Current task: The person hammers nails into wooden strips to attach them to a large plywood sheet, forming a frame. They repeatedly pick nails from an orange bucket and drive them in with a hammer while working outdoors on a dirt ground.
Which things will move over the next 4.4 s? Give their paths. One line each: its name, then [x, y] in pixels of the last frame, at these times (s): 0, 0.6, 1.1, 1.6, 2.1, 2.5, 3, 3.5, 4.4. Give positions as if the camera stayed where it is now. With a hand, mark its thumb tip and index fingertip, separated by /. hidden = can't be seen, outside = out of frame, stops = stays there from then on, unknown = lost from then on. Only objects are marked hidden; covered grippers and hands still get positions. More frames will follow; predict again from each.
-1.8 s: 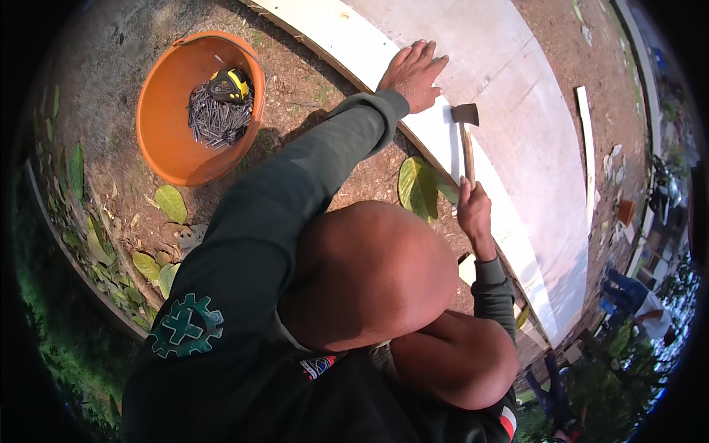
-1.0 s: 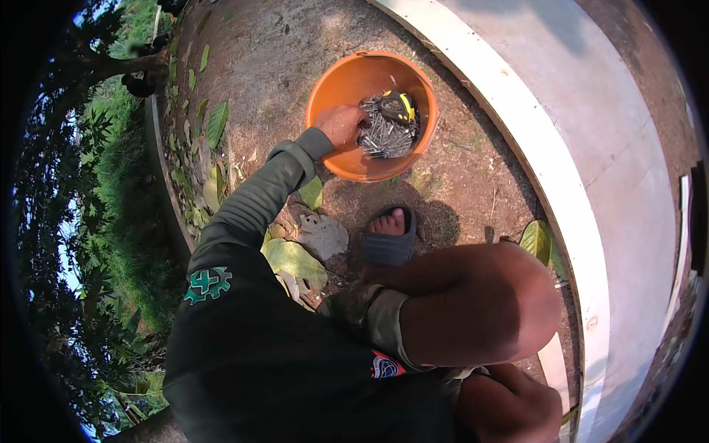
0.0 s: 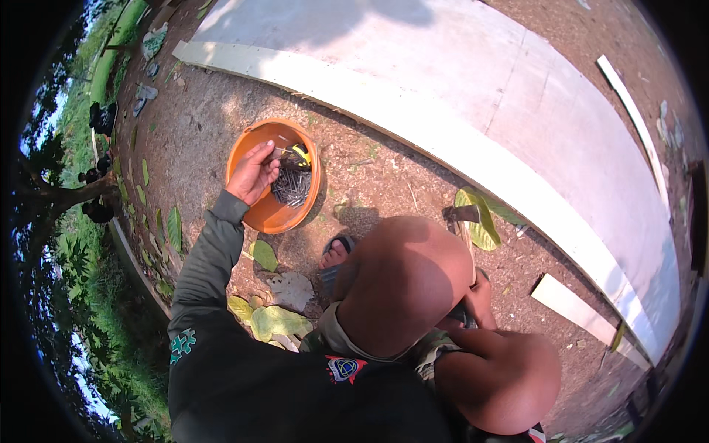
hatchet with wooden handle used as hammer: [466, 238] [503, 233] [534, 240] [540, 248] [540, 230] [537, 238] [548, 248] [546, 252] [571, 278]
metal nail: [277, 148] [492, 100] [536, 157] [528, 184] [533, 190] [533, 188] [534, 186] [536, 184] hidden
left hand: [269, 145]/[273, 147] [487, 113]/[489, 111] [537, 164]/[533, 158] [524, 186]/[526, 181] [527, 189]/[531, 184] [526, 186]/[531, 183] [525, 187]/[529, 183] [519, 174]/[529, 168] [513, 177]/[525, 171]
right hand: [456, 316]/[464, 312] [488, 265]/[486, 271] [514, 265]/[508, 273] [516, 270]/[509, 277] [523, 257]/[515, 263] [523, 254]/[520, 258] [529, 255]/[528, 258] [525, 258]/[522, 260] [544, 273]/[538, 271]

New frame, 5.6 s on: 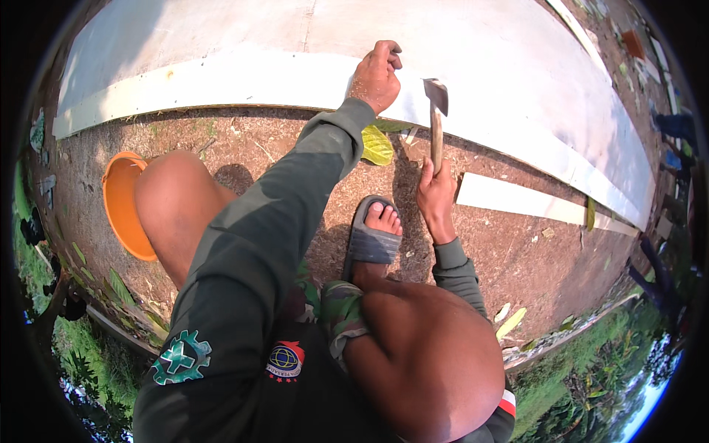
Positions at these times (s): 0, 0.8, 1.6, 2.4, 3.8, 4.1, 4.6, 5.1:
hatchet with wooden handle used as hammer: [436, 124] [453, 139] [477, 157] [465, 123] [413, 170] stops
left hand: [386, 67]/[396, 51] [389, 70]/[396, 53] [390, 67]/[396, 49] [386, 66]/[390, 46] [155, 206]/[151, 202] [168, 195]/[163, 199] [163, 196]/[157, 187] [179, 202]/[177, 192]
right hand: [437, 162]/[437, 171] [442, 173]/[443, 181] [442, 169]/[440, 172] [444, 154]/[442, 165] [398, 209]/[402, 203] [399, 208]/[403, 204] [397, 207]/[397, 205] [400, 205]/[397, 205]

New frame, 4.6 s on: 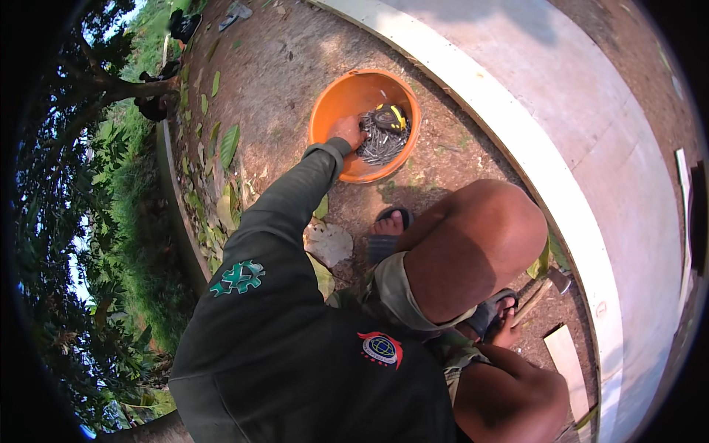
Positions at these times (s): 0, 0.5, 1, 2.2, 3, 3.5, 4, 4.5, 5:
hatchet with wooden handle used as hammer: [538, 296] [540, 293] [527, 317] hidden [536, 305] [538, 301] [538, 299] [600, 298] [575, 362]
metal nail: hidden hidden hidden hidden hidden hidden [376, 116] [567, 298] [553, 311]
metal nail: hidden hidden hidden hidden hidden hidden [374, 119] [568, 298] hidden
left hand: [364, 134]/[364, 122] [373, 153]/[378, 144] [394, 152]/[394, 146] [389, 144]/[385, 148] [397, 147]/[390, 147] [397, 148]/[393, 154] [374, 116]/[376, 122] [562, 308]/[563, 296] [556, 319]/[550, 319]
right hand: [512, 310]/[509, 307] [513, 309]/[507, 307] [518, 313]/[516, 310] [517, 312]/[515, 310] [516, 310]/[515, 308] [515, 308]/[511, 309] [507, 310]/[506, 310] [548, 312]/[551, 317] [539, 346]/[540, 356]

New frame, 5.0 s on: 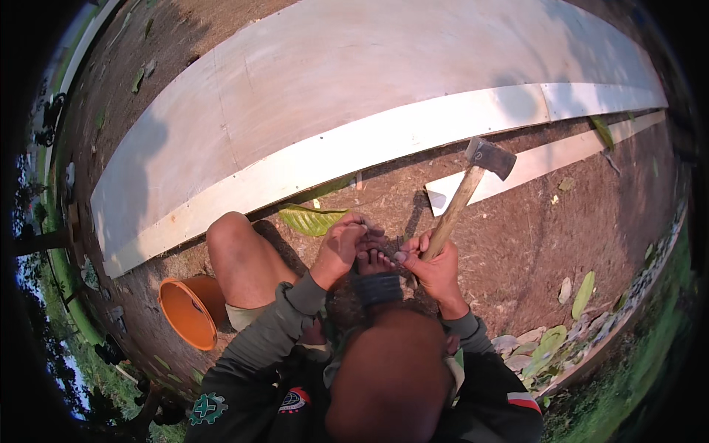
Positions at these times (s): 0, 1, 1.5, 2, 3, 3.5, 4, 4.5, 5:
hatchet with wooden handle used as hammer: [463, 194] [485, 182] [461, 160] [462, 156] [447, 148] [484, 181] [458, 154] [498, 162] [458, 139]
metal nail: [364, 226] [412, 102] [427, 111] stops
left hand: [371, 227]/[375, 230] [408, 107]/[409, 104] [416, 112]/[420, 107] [416, 113]/[422, 107] [415, 113]/[420, 107] [393, 114]/[390, 112] [394, 113]/[389, 113] [394, 115]/[389, 113] [403, 118]/[424, 108]
right hand: [400, 254]/[421, 251] [429, 224]/[446, 224] [451, 195]/[441, 208] [444, 178]/[444, 182] [437, 178]/[437, 185] [444, 190]/[439, 193] [439, 179]/[437, 186] [455, 182]/[450, 189] [452, 179]/[447, 192]

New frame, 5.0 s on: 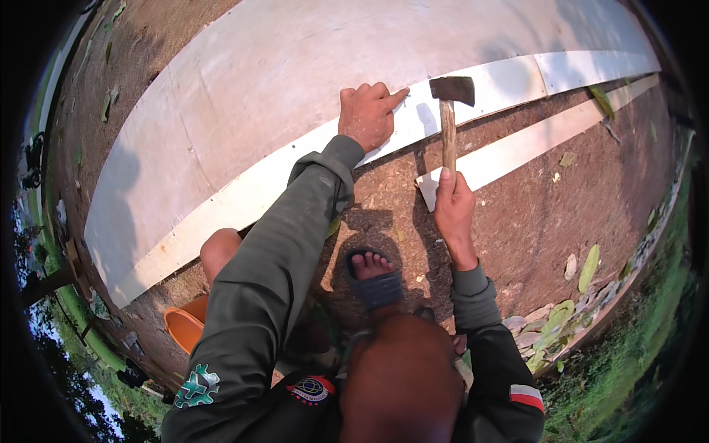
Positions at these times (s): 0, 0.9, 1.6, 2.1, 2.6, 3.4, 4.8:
hatchet with wooden handle used as hammer: [448, 125] [493, 145] [514, 148] [423, 128] [448, 134] [455, 167] [490, 163]
metal nail: hidden hidden hidden hidden hidden [350, 94] [478, 58]
left hand: [382, 108]/[406, 93] [378, 111]/[404, 95] [378, 108]/[382, 87] [383, 111]/[378, 98] [385, 112]/[380, 100] [351, 95]/[351, 94] [476, 59]/[474, 55]
right hand: [444, 172]/[441, 184] [449, 176]/[449, 183] [461, 178]/[457, 179] [426, 174]/[431, 182] [442, 174]/[441, 178] [446, 203]/[438, 214] [474, 196]/[459, 208]

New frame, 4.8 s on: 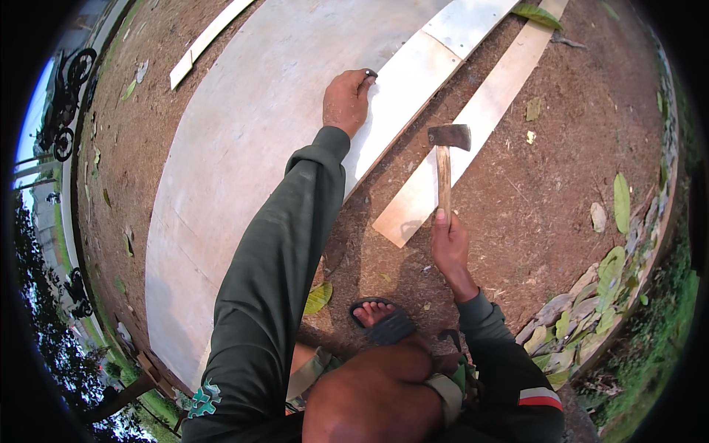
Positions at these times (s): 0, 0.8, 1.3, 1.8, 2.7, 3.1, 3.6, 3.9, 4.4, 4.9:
hatchet with wooden handle used as hammer: [443, 168] [420, 122] [402, 115] [402, 113] [456, 134] [402, 119] [441, 121] [400, 121] [486, 143] [481, 107]
metal nail: [370, 74] [381, 83] [378, 80] [380, 80] hidden hidden hidden hidden hidden hidden
left hand: [368, 78]/[365, 74] [375, 86]/[377, 80] [373, 86]/[379, 79] [374, 88]/[379, 80] [366, 109]/[366, 96] [360, 116]/[363, 100] stops
right hand: [438, 212]/[434, 228] [420, 170]/[420, 186] [409, 156]/[413, 166] [412, 156]/[413, 166] [428, 163]/[423, 171] [404, 158]/[407, 169] [414, 159]/[414, 173] [404, 159]/[407, 175] [418, 163]/[421, 172] [436, 159]/[431, 167]

